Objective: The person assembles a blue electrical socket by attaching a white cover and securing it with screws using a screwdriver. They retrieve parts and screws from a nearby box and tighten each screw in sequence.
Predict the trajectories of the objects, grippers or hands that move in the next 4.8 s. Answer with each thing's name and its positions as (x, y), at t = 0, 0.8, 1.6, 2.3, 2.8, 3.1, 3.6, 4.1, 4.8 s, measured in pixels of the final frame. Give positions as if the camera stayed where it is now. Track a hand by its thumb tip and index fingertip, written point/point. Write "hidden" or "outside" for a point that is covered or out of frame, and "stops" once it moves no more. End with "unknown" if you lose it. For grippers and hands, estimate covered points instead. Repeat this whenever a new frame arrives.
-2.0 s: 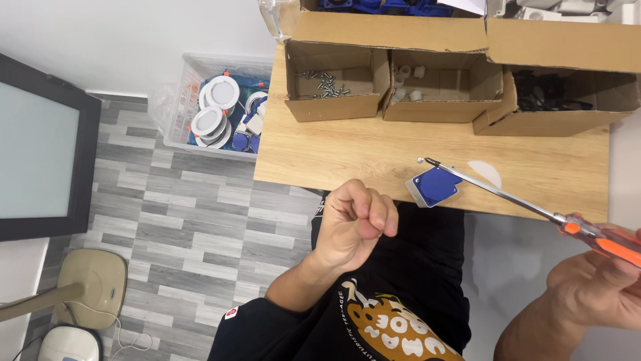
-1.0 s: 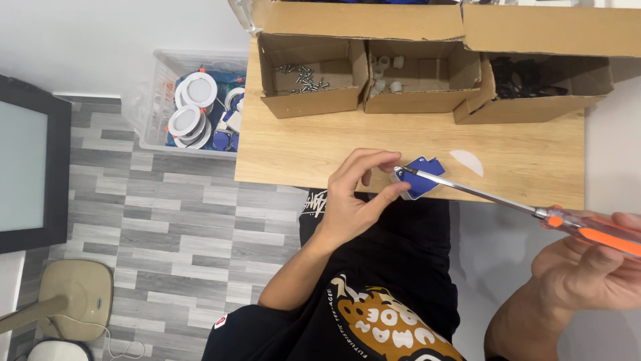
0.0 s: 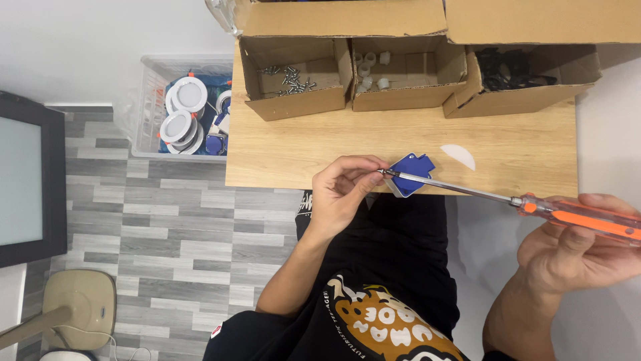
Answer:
orange-handled screwdriver: (521, 203) (557, 219) (557, 196) (544, 190) (543, 191) (548, 193) (544, 194) (544, 188) (545, 195)
small metal screw: (383, 171) (424, 214) (431, 192) (434, 187) (434, 189) (436, 189) (435, 190) (437, 189) (440, 188)
left hand: (379, 179)/(376, 168) (393, 206)/(430, 177) (414, 197)/(421, 165) (418, 200)/(420, 169) stops
right hand: (587, 223)/(610, 210) outside/(626, 202) (598, 199)/(601, 164) (529, 205)/outside (489, 209)/(638, 162) (561, 213)/outside (502, 198)/(632, 156) (533, 212)/(633, 161) (525, 218)/(638, 167)

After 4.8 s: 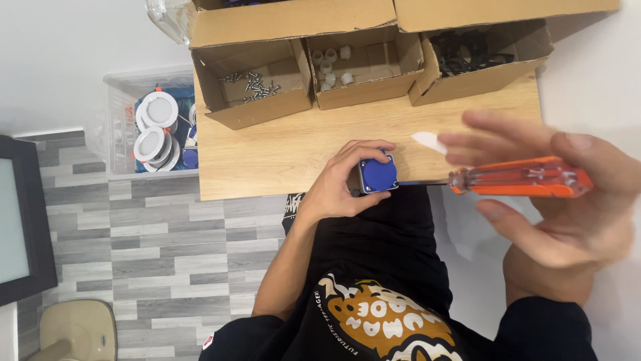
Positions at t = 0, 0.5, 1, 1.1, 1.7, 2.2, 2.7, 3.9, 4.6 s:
orange-handled screwdriver: (493, 179) (488, 188) (491, 192) (491, 195) (486, 189) (480, 189) (479, 193) (483, 191) (480, 185)
right hand: (483, 202)/(566, 146) (454, 202)/(543, 158) (493, 206)/(511, 173) (513, 199)/(464, 171) (445, 190)/(537, 161) (468, 206)/(537, 180) (426, 210)/(519, 170) (466, 203)/(518, 166) (440, 185)/(528, 159)

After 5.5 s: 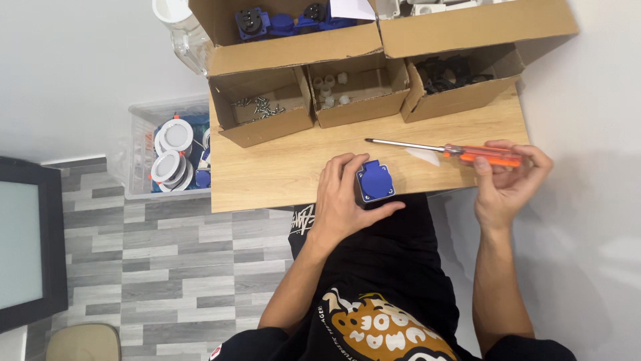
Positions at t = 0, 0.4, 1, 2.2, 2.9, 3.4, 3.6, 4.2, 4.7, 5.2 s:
orange-handled screwdriver: (449, 150) (404, 160) (394, 158) stops
blue socket with white cover: (374, 183) (371, 184) (387, 191) (383, 207) (381, 200) (379, 209) stops
left hand: (402, 206)/(367, 156) (395, 198)/(366, 162) (386, 213)/(382, 176) (386, 227)/(381, 200) (385, 227)/(370, 175) (379, 228)/(368, 177) (379, 224)/(370, 182) (383, 237)/(368, 178) (382, 228)/(373, 186) (378, 230)/(370, 181)
right hand: (481, 156)/(517, 150) (427, 172)/(442, 158) (424, 197)/(410, 156) (396, 212)/(387, 176) (394, 223)/(398, 174) (385, 230)/(394, 187) (386, 232)/(394, 185) (396, 229)/(406, 178) (413, 221)/(401, 171) (392, 233)/(398, 188)

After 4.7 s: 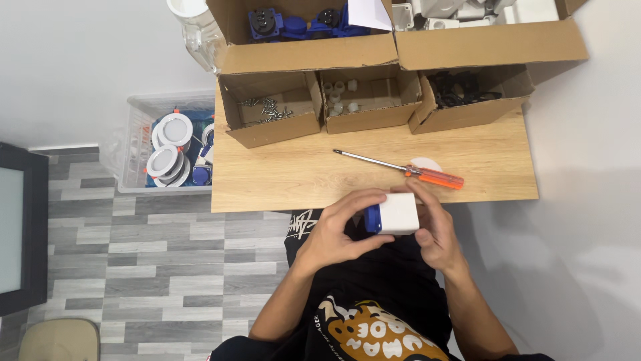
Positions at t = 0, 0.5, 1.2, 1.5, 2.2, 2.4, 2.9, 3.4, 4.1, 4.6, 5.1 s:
blue socket with white cover: (392, 215) (388, 216) (388, 217) (391, 217) (389, 215) (391, 216) (387, 214) (388, 215) (385, 215) (377, 214) (136, 131)
left hand: (391, 239)/(386, 196) (388, 240)/(382, 190) (386, 235)/(381, 191) (388, 243)/(385, 201) (385, 236)/(380, 190) (387, 238)/(385, 197) (386, 236)/(381, 189) (389, 248)/(380, 189) (383, 244)/(376, 196) (375, 238)/(375, 200) (133, 141)/(118, 132)
right hand: (421, 233)/(410, 182) (398, 244)/(407, 198) (395, 240)/(400, 200) (408, 231)/(403, 184) (395, 238)/(405, 194) (412, 232)/(405, 182) (396, 235)/(402, 196) (399, 229)/(408, 188) (414, 230)/(404, 185) (392, 243)/(398, 195) (457, 195)/(477, 166)

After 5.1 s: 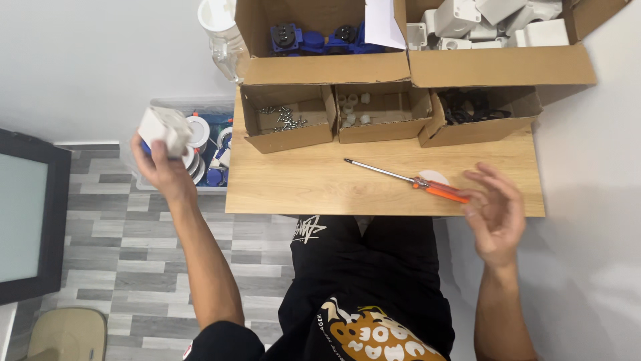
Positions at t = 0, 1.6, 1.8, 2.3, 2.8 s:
left hand: (160, 141)/(146, 132) (351, 29)/outside (363, 36)/(366, 13) (378, 33)/(374, 19) unknown
right hand: (465, 206)/(485, 179) (481, 166)/(483, 152) (475, 165)/(479, 153) (486, 159)/(490, 147) (474, 108)/(472, 106)

